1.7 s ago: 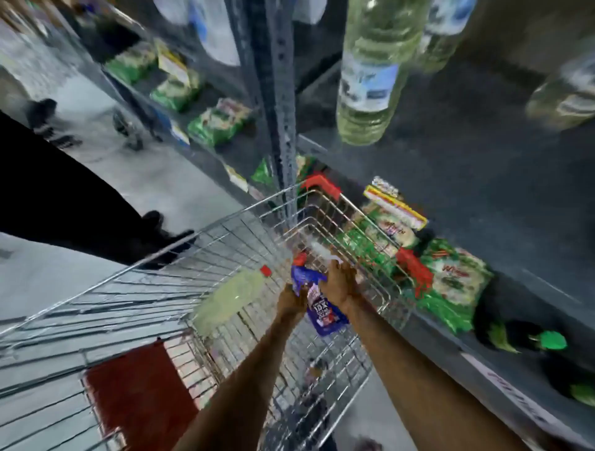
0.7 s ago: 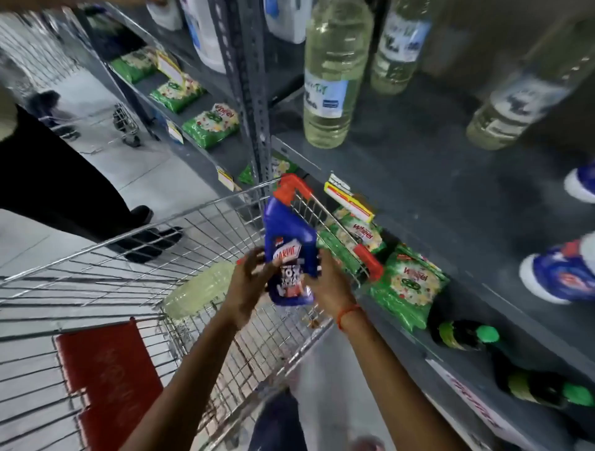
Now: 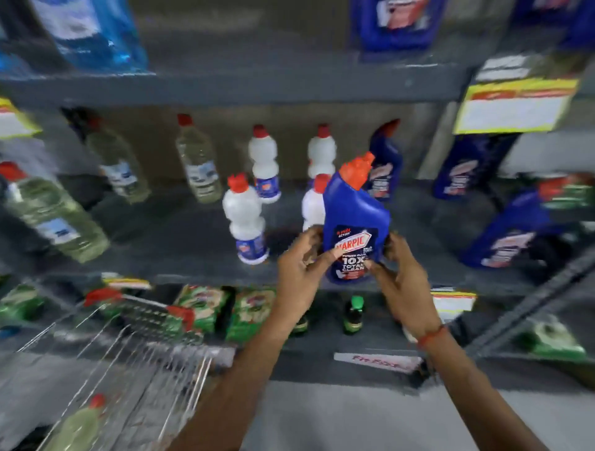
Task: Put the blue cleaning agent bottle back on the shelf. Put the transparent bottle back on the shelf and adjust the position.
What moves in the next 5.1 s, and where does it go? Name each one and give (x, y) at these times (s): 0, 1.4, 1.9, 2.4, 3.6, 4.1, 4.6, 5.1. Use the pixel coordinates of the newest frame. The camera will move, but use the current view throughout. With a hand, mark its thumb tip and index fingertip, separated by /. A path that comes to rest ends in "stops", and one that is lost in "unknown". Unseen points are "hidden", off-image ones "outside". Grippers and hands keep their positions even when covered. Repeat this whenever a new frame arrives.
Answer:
blue Harpic cleaner bottle: (355, 226) (407, 225) stops
transparent bottle of yellowish liquid: (77, 430) (77, 430) (77, 430) (77, 430) (5, 326) (130, 218) (164, 212) (170, 209)
left hand: (335, 254)/(332, 234) (294, 250)/(285, 225) (13, 369)/(12, 354) outside (38, 364)/(43, 338) (129, 265)/(128, 237) (158, 250)/(157, 226) (142, 249)/(127, 226)
right hand: (370, 267)/(378, 235) (323, 243)/(332, 221) (28, 357)/(39, 337) (69, 438)/(90, 415) outside (126, 257)/(140, 220) (160, 248)/(177, 210) (163, 256)/(181, 219)

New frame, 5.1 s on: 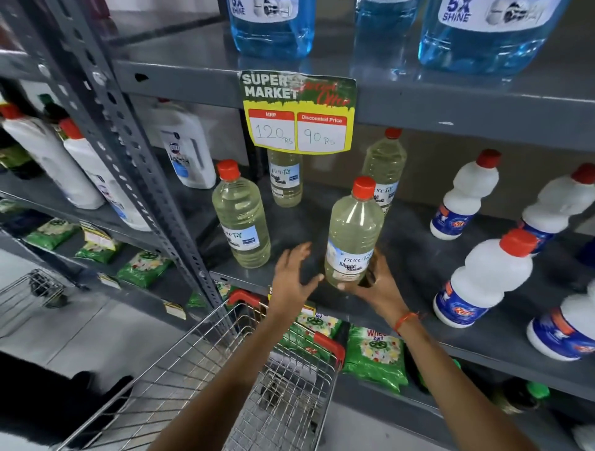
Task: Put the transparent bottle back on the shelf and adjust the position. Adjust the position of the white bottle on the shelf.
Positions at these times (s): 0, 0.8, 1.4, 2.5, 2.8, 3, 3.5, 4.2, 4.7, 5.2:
transparent bottle of yellowish liquid: (353, 234) (354, 235) (354, 236) (353, 238) (352, 237) (343, 244) stops
white bottle with red cap: (483, 280) (483, 280) (483, 280) (483, 280) (483, 280) (483, 280) (468, 277) (464, 274) (475, 279) (475, 279)
white bottle with red cap: (567, 325) (567, 325) (567, 325) (567, 325) (567, 325) (567, 325) (586, 307) (579, 305) (593, 308) (593, 308)
left hand: (324, 278)/(309, 246) (268, 261)/(240, 242) (268, 260)/(242, 243) (267, 263)/(241, 246) (280, 257)/(230, 240) (335, 282)/(279, 252) (500, 332)/(434, 284) (501, 328)/(440, 280) outside outside
right hand: (341, 289)/(362, 247) (331, 285)/(355, 260) (333, 286)/(357, 261) (327, 289)/(357, 263) (324, 289)/(368, 253) (389, 291)/(411, 266) (529, 355)/outside (535, 350)/(575, 329) outside outside

